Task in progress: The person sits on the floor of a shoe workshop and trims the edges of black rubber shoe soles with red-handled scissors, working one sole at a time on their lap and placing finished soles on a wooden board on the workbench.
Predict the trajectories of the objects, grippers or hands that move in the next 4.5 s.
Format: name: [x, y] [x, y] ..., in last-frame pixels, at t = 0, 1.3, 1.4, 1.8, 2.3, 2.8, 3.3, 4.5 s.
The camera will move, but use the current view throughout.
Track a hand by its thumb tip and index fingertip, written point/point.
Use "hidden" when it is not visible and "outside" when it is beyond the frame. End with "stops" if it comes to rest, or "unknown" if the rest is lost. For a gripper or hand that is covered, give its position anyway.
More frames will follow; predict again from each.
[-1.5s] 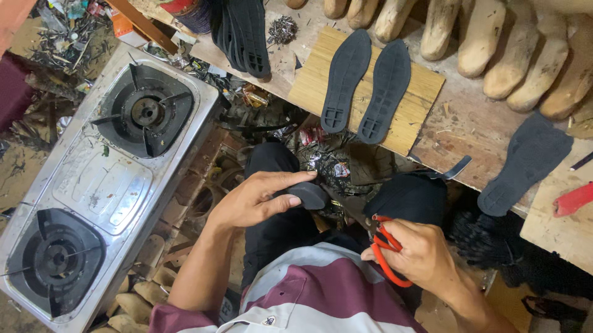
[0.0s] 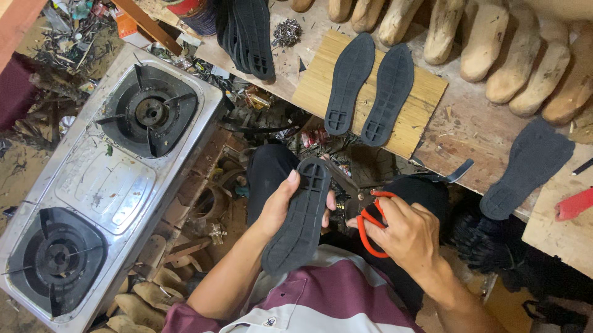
red-handled scissors: [361, 203] [366, 210] [367, 210] [361, 205] [364, 210] [361, 207] [363, 208] [375, 235]
black rubber shoe sole: [298, 217] [291, 157] [289, 161] [294, 181] [289, 178] [293, 175] [290, 175] [346, 86]
left hand: [293, 170]/[329, 189] [290, 166]/[295, 149] [296, 176]/[296, 157] [315, 182]/[301, 178] [311, 189]/[305, 175] [320, 190]/[313, 178] [316, 190]/[309, 172] [336, 125]/[333, 100]
right hand: [355, 227]/[376, 209] [355, 228]/[375, 217] [355, 228]/[375, 216] [350, 226]/[374, 205] [357, 236]/[374, 219] [352, 231]/[377, 212] [356, 234]/[379, 214] [368, 246]/[381, 243]

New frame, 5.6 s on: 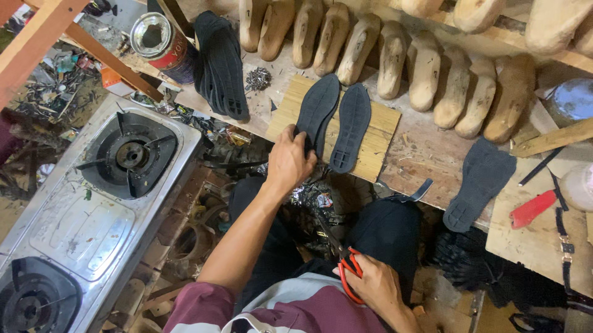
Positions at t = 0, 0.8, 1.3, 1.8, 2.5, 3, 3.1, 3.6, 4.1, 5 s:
red-handled scissors: [344, 257] [342, 256] [342, 256] [346, 236] [338, 242] [338, 245] [339, 247] [337, 249] [343, 250] [329, 235]
black rubber shoe sole: [225, 69] [225, 69] [218, 54] [283, 169] [265, 164] [268, 175] [265, 176] [276, 186] [300, 202] [291, 206]
left hand: [312, 155]/[302, 132] [306, 146]/[295, 125] [238, 94]/[231, 84] [283, 205]/[290, 181] [275, 198]/[262, 173] [274, 205]/[262, 177] [272, 205]/[261, 178] [281, 215]/[272, 186] [296, 228]/[295, 199] [290, 216]/[286, 194]
right hand: [339, 269]/[352, 262] [340, 267]/[353, 264] [339, 266]/[350, 259] [336, 249]/[342, 236] [330, 260]/[340, 249] [328, 266]/[340, 250] [329, 269]/[342, 254] [326, 270]/[342, 260] [327, 261]/[333, 248] [313, 255]/[333, 233]

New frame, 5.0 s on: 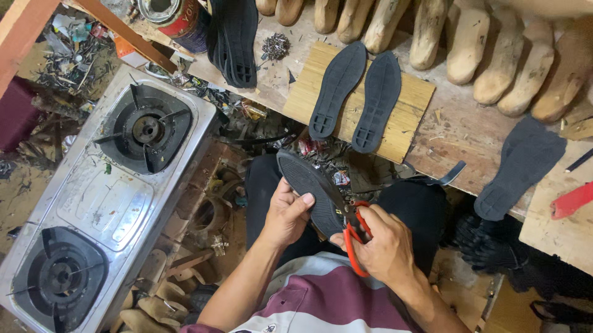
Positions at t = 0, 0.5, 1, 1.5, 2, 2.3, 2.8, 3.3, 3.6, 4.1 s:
red-handled scissors: [350, 219] [349, 219] [350, 220] [349, 220] [354, 224] [355, 222] [356, 222] [358, 224] [367, 232] [377, 241]
black rubber shoe sole: [313, 191] [311, 193] [311, 196] [312, 195] [310, 199] [315, 202] [313, 201] [320, 209] [311, 210] [292, 214]
left hand: [309, 197]/[305, 173] [310, 198]/[306, 174] [309, 200]/[305, 178] [307, 203]/[305, 179] [304, 203]/[303, 180] [308, 209]/[310, 187] [303, 202]/[309, 193] [310, 211]/[314, 206] [302, 209]/[309, 202] [285, 213]/[294, 204]
right hand: [332, 239]/[355, 217] [331, 236]/[355, 220] [332, 240]/[356, 219] [333, 241]/[356, 225] [342, 243]/[358, 232] [339, 242]/[358, 219] [342, 242]/[360, 229] [342, 243]/[362, 225] [352, 251]/[372, 237] [368, 265]/[382, 238]

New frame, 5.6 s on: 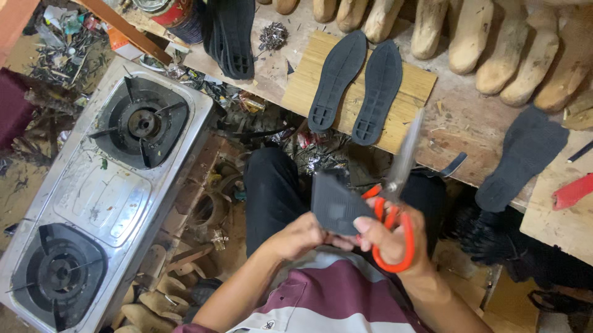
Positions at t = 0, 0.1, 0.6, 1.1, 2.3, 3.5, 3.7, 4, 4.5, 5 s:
red-handled scissors: [392, 196] [377, 203] [355, 224] [350, 227] [352, 225] [352, 228] [349, 227] [347, 225] [348, 228] [346, 232]
black rubber shoe sole: [339, 205] [322, 200] [274, 172] [273, 174] [283, 182] [285, 178] [282, 179] [286, 186] [293, 192] [292, 191]
left hand: [317, 234]/[350, 225] [308, 217]/[328, 197] [277, 183]/[275, 165] [279, 187]/[278, 173] [290, 198]/[294, 182] [280, 192]/[288, 173] [282, 184]/[283, 167] [291, 191]/[288, 172] [297, 200]/[298, 182] [285, 188]/[290, 172]
right hand: [364, 222]/[365, 207] [352, 227]/[358, 212] [342, 252]/[354, 220] [336, 250]/[353, 227] [342, 246]/[355, 224] [343, 247]/[356, 236] [339, 251]/[355, 231] [333, 251]/[352, 222] [337, 252]/[352, 232] [335, 251]/[348, 244]

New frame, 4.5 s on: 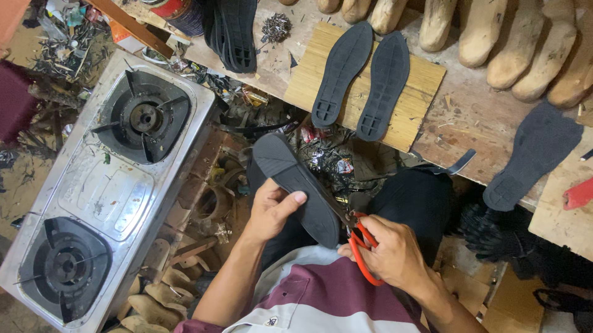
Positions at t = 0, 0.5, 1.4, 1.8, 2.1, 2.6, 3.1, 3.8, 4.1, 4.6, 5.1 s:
red-handled scissors: [352, 226] [350, 230] [347, 230] [348, 225] [348, 225] [350, 218] [353, 219] [368, 220] [361, 206] [365, 210] [376, 214]
black rubber shoe sole: [296, 189] [296, 187] [311, 209] [315, 212] [314, 210] [308, 187] [314, 200] [292, 193] [288, 197] [292, 223] [289, 234]
left hand: [301, 197]/[302, 178] [289, 184]/[294, 167] [311, 200]/[312, 179] [315, 205]/[319, 186] [314, 204]/[318, 184] [292, 182]/[298, 162] [305, 199]/[312, 179] [289, 193]/[295, 147] [270, 155]/[311, 155] [295, 171]/[324, 214] [302, 183]/[319, 233]
right hand: [341, 250]/[357, 229] [338, 249]/[353, 242] [334, 245]/[345, 244] [335, 241]/[351, 234] [334, 243]/[351, 239] [335, 235]/[356, 226] [338, 242]/[359, 221] [355, 242]/[374, 228] [348, 230]/[375, 207] [361, 232]/[381, 203] [374, 242]/[391, 204]

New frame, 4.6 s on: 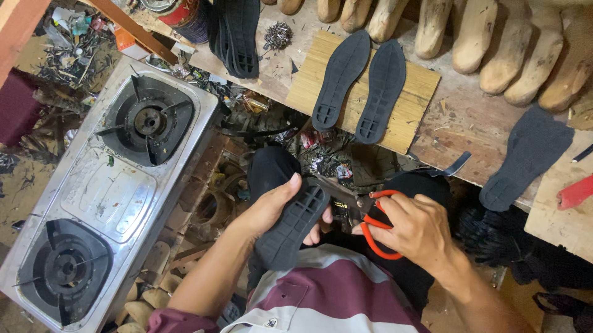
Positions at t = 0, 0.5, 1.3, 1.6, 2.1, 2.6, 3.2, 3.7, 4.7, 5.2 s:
red-handled scissors: [364, 211] [375, 215] [385, 210] [380, 219] [373, 223] [379, 220] [374, 216] [371, 215] [379, 225] [345, 241]
black rubber shoe sole: [293, 224] [290, 235] [287, 211] [322, 159] [376, 77] [384, 85] stops
black rubber shoe sole: [241, 30] [241, 30] [241, 30] [241, 30] [241, 30] [241, 30] [241, 30] outside [279, 173] [314, 241]
left hand: [296, 173]/[324, 216] [303, 185]/[320, 234] [306, 187]/[318, 198] [302, 169]/[287, 132] [381, 115]/[350, 103] [386, 142]/[367, 124] [258, 68]/[252, 45] [257, 67]/[255, 51] [249, 185]/[243, 161] [315, 261]/[329, 234]
right hand: [361, 233]/[380, 204] [373, 242]/[390, 205] [379, 234]/[400, 210] [371, 232]/[385, 224] [364, 232]/[379, 237] [369, 225]/[379, 230] [365, 223]/[375, 227] [364, 222]/[374, 224] [362, 234]/[367, 225] [328, 253]/[334, 239]

